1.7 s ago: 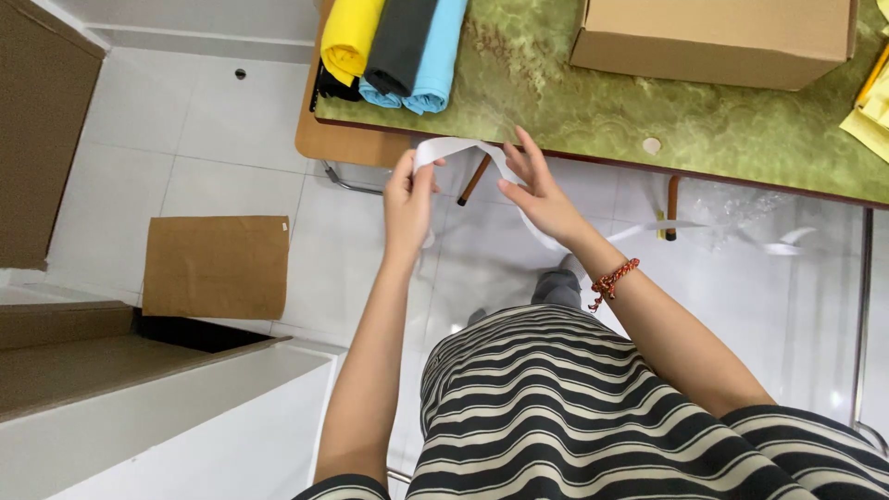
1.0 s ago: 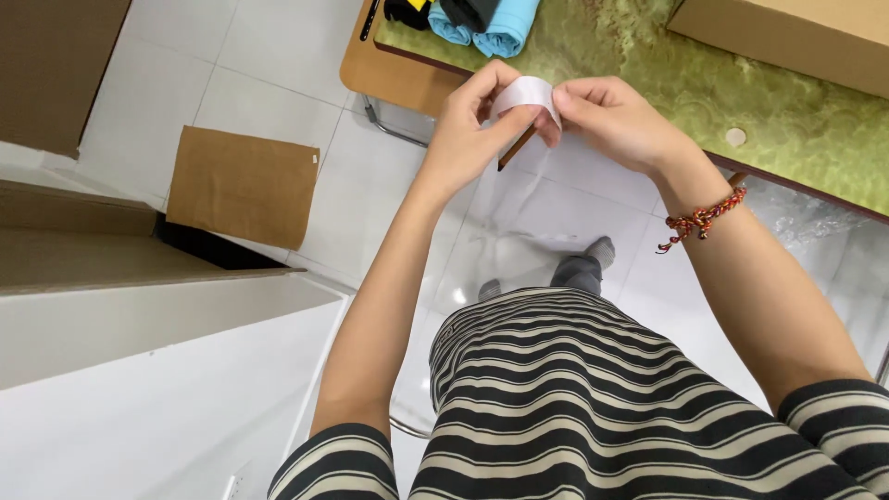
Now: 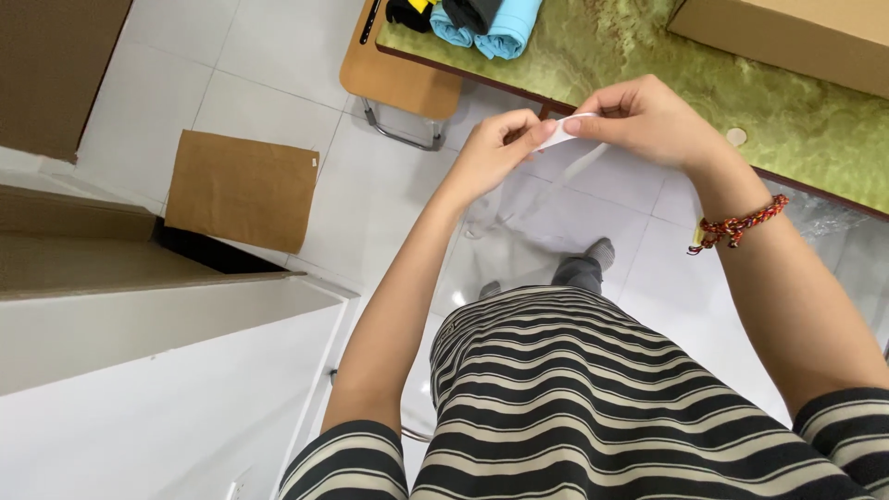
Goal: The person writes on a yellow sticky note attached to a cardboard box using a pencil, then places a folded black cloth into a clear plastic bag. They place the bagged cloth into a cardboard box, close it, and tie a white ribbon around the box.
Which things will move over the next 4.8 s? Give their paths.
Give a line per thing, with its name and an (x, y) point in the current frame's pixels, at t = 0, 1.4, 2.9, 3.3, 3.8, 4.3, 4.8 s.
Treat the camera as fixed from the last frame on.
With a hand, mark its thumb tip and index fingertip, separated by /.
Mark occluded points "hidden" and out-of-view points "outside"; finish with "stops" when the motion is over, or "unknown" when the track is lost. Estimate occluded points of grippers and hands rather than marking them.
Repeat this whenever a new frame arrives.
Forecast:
long white ribbon: (567, 128) outside outside outside outside outside outside
flat brown cardboard box: (792, 35) (792, 35) outside outside outside outside outside
left hand: (551, 122)/(533, 150) outside outside outside outside outside outside
right hand: (567, 127)/(573, 137) outside outside outside outside outside outside

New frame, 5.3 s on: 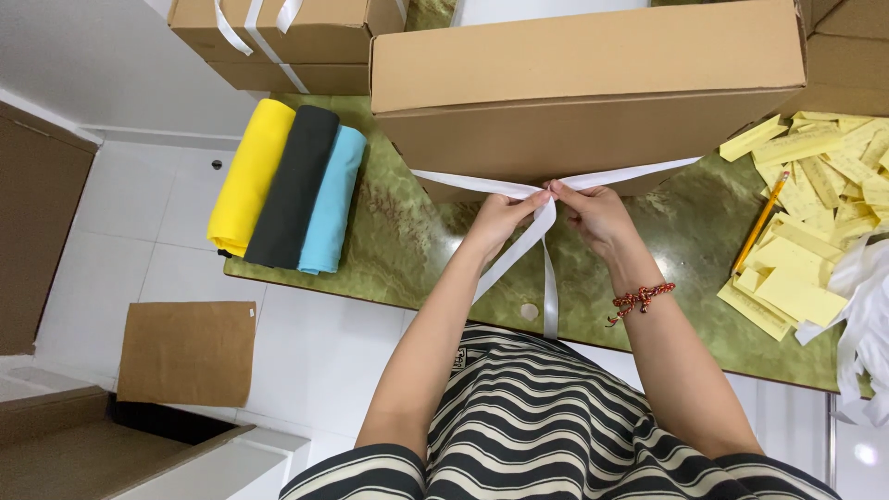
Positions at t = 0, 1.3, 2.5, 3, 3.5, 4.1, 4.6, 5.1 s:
left hand: (555, 194)/(549, 191) (554, 193)/(544, 199) (507, 209)/(511, 206) unknown
right hand: (546, 178)/(550, 189) (539, 214)/(548, 209) (552, 188)/(551, 198) (555, 185)/(558, 203) (553, 188)/(556, 208) (551, 189)/(549, 200) stops

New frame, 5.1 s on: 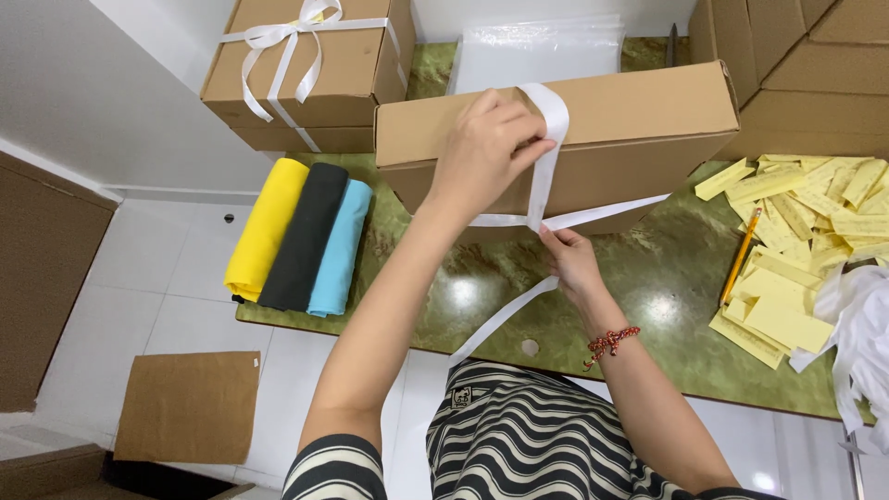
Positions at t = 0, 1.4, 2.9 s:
long white ribbon: (536, 222) (531, 213) (454, 237)
flat brown cardboard box: (563, 147) (561, 152) (530, 169)
left hand: (546, 146)/(540, 145) (556, 123)/(540, 75) (398, 139)/(411, 86)
right hand: (540, 230)/(538, 240) (526, 230)/(516, 236) (545, 202)/(543, 210)

